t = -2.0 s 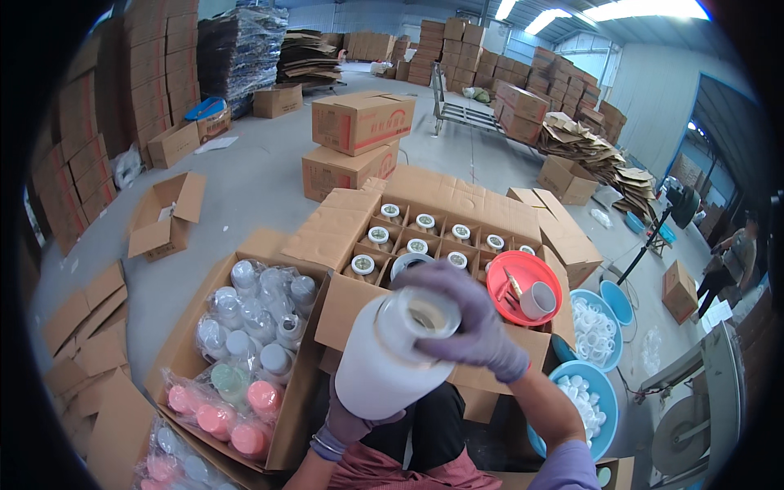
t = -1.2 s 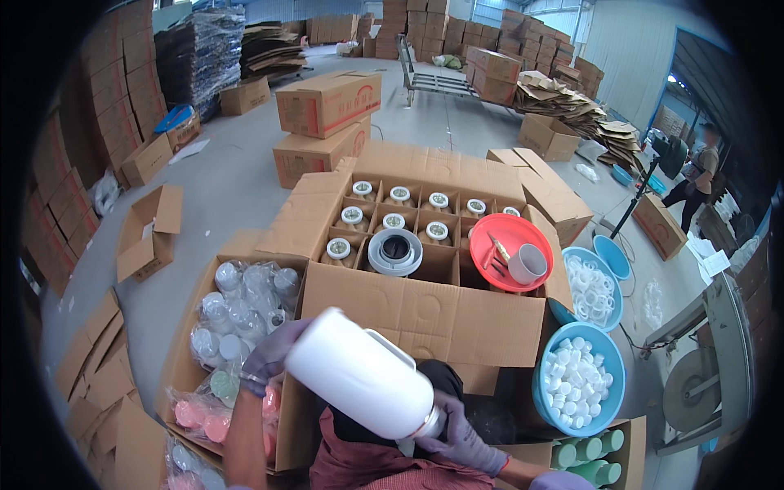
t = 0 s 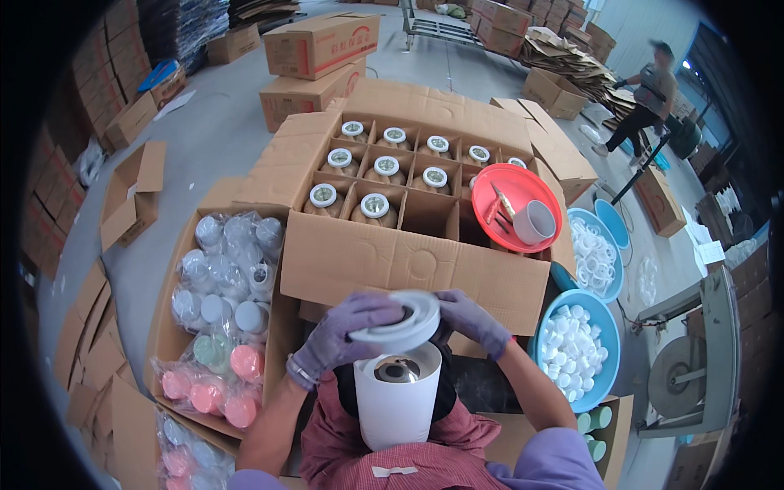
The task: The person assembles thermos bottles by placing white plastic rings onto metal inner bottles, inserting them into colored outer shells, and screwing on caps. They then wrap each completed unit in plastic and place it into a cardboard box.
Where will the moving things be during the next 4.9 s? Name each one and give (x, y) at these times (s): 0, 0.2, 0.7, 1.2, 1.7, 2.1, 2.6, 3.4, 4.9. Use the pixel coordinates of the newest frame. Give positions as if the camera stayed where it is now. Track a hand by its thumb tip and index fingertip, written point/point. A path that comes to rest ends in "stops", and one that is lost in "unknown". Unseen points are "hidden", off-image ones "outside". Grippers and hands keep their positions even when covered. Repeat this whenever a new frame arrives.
white thermos shell: (397, 398) (398, 401) (393, 409) (449, 424) (455, 391) (456, 396) (407, 435) (343, 370) (347, 300)
grey thermos base cap: (397, 321) (403, 352) (397, 366) (496, 410) (509, 385) (506, 370) (436, 415) hidden hidden
left hand: (390, 354)/(403, 310) (380, 387)/(404, 354) (379, 362)/(384, 342) (414, 443)/(415, 414) (415, 391)/(423, 379) (408, 384)/(410, 368) (380, 452)/(398, 394) (294, 374)/(304, 379) (310, 343)/(344, 326)
right hand: (423, 303)/(414, 315) (424, 325)/(408, 319) (412, 350)/(389, 340) (485, 397)/(485, 384) (503, 364)/(495, 339) (490, 364)/(481, 330) (435, 475)/(393, 451) (546, 345)/(552, 331) (514, 243)/(516, 221)

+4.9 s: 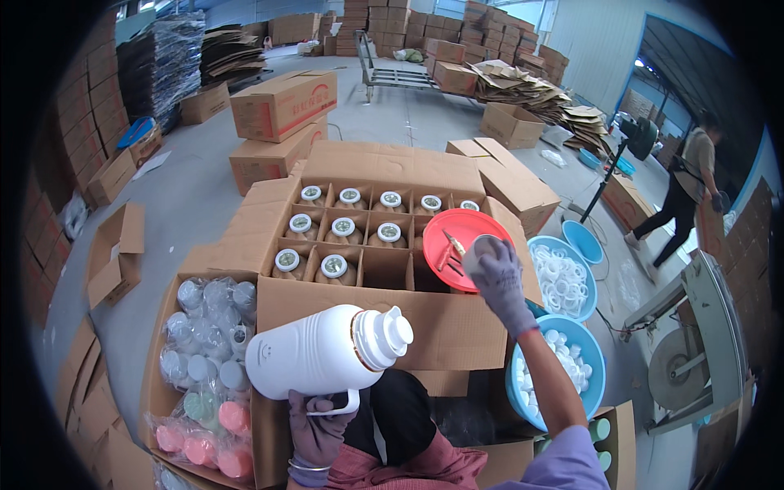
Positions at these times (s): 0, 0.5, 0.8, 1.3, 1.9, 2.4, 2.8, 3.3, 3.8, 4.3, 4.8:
white thermos shell: (316, 353) (297, 391) (297, 387) (375, 430) (360, 429) (359, 448) (359, 448) (359, 448) (359, 448) (359, 448) (379, 458)
grey cup lid: (483, 255) (398, 390) (386, 384) (383, 388) (380, 392) (342, 400) (342, 400) (342, 400) (342, 400) (342, 400) (364, 406)
white stopper: (397, 330) (387, 391) hidden hidden hidden hidden hidden hidden hidden hidden hidden
clear plastic bag: hidden hidden hidden hidden (182, 364) (166, 326) (173, 209) (309, 284) (286, 256) (321, 296) (380, 381)
clear plastic bag: hidden hidden hidden hidden hidden hidden (210, 297) (407, 342) (426, 349) (470, 413) (470, 413)
left hand: (287, 393)/(316, 377) (273, 422)/(291, 422) (279, 420)/(299, 417) (328, 428)/(348, 417) (189, 374)/(173, 381) (155, 317)/(162, 321) (112, 198)/(120, 159) (296, 318)/(293, 315) (254, 266)/(268, 265) (304, 352)/(287, 332) (332, 487)/(334, 472)
right hand: (473, 284)/(472, 262) (404, 411)/(413, 365) (386, 412)/(392, 375) (393, 342)/(377, 344) (396, 363)/(386, 363) (348, 328)/(339, 322) (249, 300)/(250, 263) (424, 342)/(428, 330) (472, 363)/(475, 329) (369, 354)/(369, 329) outside

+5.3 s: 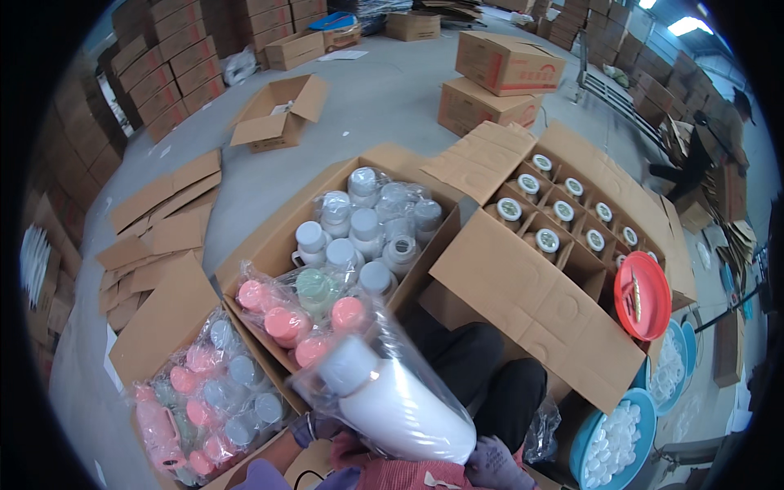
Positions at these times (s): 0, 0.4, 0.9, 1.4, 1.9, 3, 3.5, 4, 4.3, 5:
white thermos shell: (404, 414) (438, 381) outside outside outside hidden hidden hidden hidden hidden
grey cup lid: (347, 365) (394, 315) (597, 474) outside outside hidden hidden hidden hidden hidden
clear plastic bag: (374, 386) (414, 360) outside outside outside hidden hidden hidden hidden hidden
green thermos shell: hidden hidden outside outside outside (546, 336) (513, 411) (516, 420) (502, 420) (500, 413)
green cup lid: hidden hidden outside outside outside (596, 216) stops
green thermos base cap: hidden hidden hidden hidden hidden (526, 274) (526, 377) (536, 391) (533, 386) (542, 353)
left hand: (358, 422)/(372, 406) (391, 417)/(407, 401) outside outside (529, 470)/(536, 464) (491, 272)/(502, 281) (522, 349)/(525, 362) (483, 343)/(505, 348) (501, 358)/(515, 352) (539, 371)/(546, 332)
right hand: (461, 467)/(458, 458) (478, 448)/(480, 437) outside outside outside (562, 395)/(569, 377) (520, 401)/(524, 386) (554, 413)/(564, 379) (548, 420)/(564, 382) (581, 326)/(548, 332)

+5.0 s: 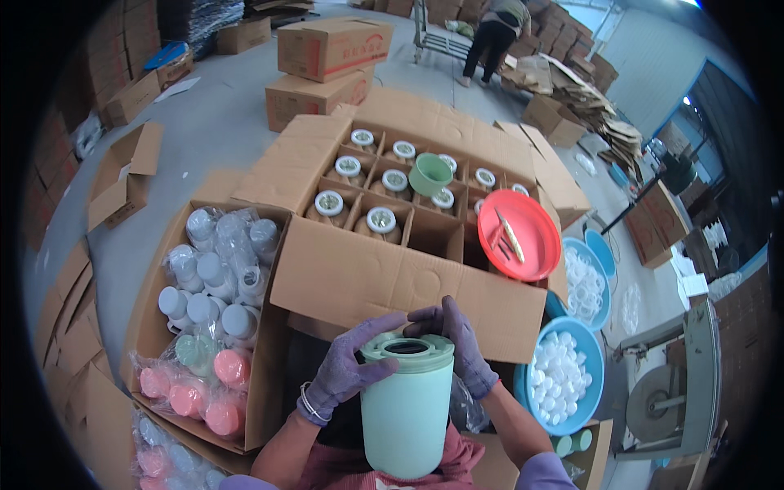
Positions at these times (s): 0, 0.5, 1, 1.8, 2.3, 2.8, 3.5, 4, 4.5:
green thermos shell: (405, 414) (389, 409) (389, 409) (389, 409) (389, 409) (387, 428) (420, 441) (433, 425) (397, 437)
green thermos base cap: (407, 350) (407, 348) (299, 240) (314, 263) (310, 332) (399, 380) (485, 417) (503, 403) (433, 411)
silver inner bottle with white ring: (380, 224) (380, 224) (375, 226) (395, 279) (388, 392) hidden hidden hidden hidden
left hand: (400, 379)/(400, 327) (405, 364)/(396, 328) (291, 255)/(295, 246) (373, 298)/(371, 268) (292, 343)/(319, 329) (388, 403)/(395, 379) (402, 439)/(404, 414) (401, 411)/(406, 405) (389, 410)/(407, 389)
right hand: (444, 302)/(411, 320) (430, 286)/(385, 322) (371, 243)/(371, 210) (411, 384)/(400, 336) (393, 398)/(393, 380) (433, 363)/(408, 356) (480, 449)/(488, 404) (495, 382)/(469, 367) (441, 386)/(419, 371)

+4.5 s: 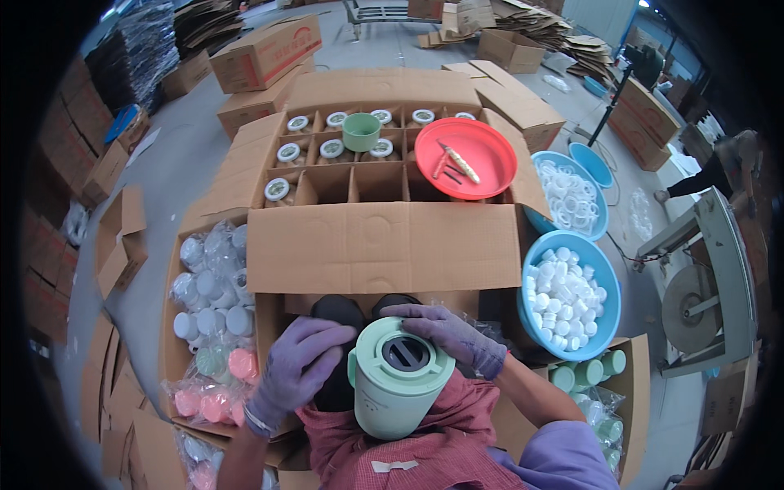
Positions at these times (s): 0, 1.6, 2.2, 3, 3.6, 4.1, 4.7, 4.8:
green thermos shell: (396, 392) (397, 398) (401, 407) (290, 373) (314, 336) (265, 305) (265, 267) (264, 266)
green cup lid: (360, 131) (360, 131) (360, 131) (360, 131) (360, 131) (360, 131) (304, 255) (312, 264)
green thermos base cap: (405, 354) (416, 364) (393, 367) hidden hidden hidden hidden hidden
white stopper: hidden hidden hidden hidden (409, 314) (316, 262) hidden hidden
left hand: (348, 358)/(357, 334) (372, 387)/(367, 351) (376, 388)/(372, 350) (267, 400)/(273, 393) (287, 373)/(307, 373) (245, 338)/(257, 330) (236, 328)/(249, 313) (254, 319)/(269, 304)
right hand: (404, 326)/(384, 316) (423, 347)/(415, 321) (407, 417)/(370, 386) (545, 281)/(551, 267) (401, 325)/(409, 298) (351, 168)/(366, 146) (317, 280)/(281, 236) (306, 292)/(291, 238)

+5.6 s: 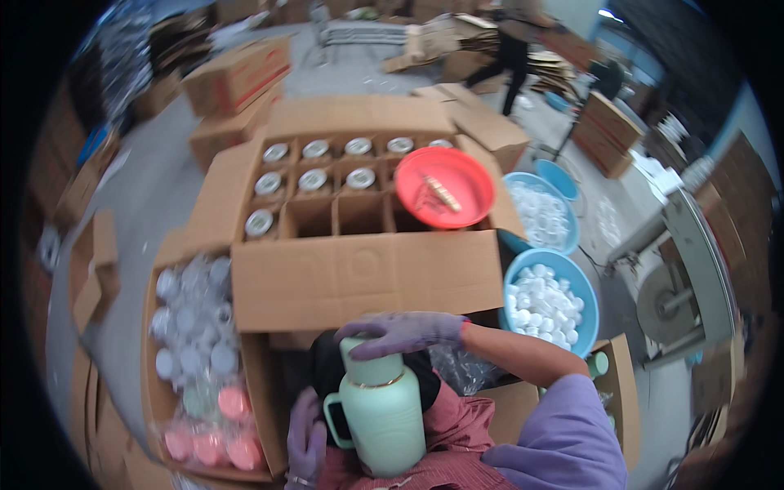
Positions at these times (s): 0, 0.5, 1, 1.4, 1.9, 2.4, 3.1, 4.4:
green thermos shell: (385, 419) (423, 440) (386, 416) (377, 400) (377, 400) (377, 400) (388, 421) (191, 406)
green cup lid: (371, 358) (363, 360) (354, 362) (345, 361) (345, 361) (345, 361) (357, 376) (169, 397)
clear plastic bag: hidden hidden hidden (195, 301) (152, 280) (207, 183) (344, 345) (174, 404)
left hand: (321, 420)/(305, 394) (404, 380)/(420, 374) (239, 358)/(246, 353) (214, 303)/(205, 304) (133, 263)/(134, 255) (99, 186)/(99, 171) (350, 463)/(343, 446) (194, 418)/(188, 419)
right hand: (353, 357)/(342, 340) (408, 483)/(347, 469) (341, 334)/(339, 331) (339, 316)/(333, 311) (289, 307)/(284, 297) (267, 227)/(277, 207) (430, 435)/(425, 424) (331, 328)/(327, 320)

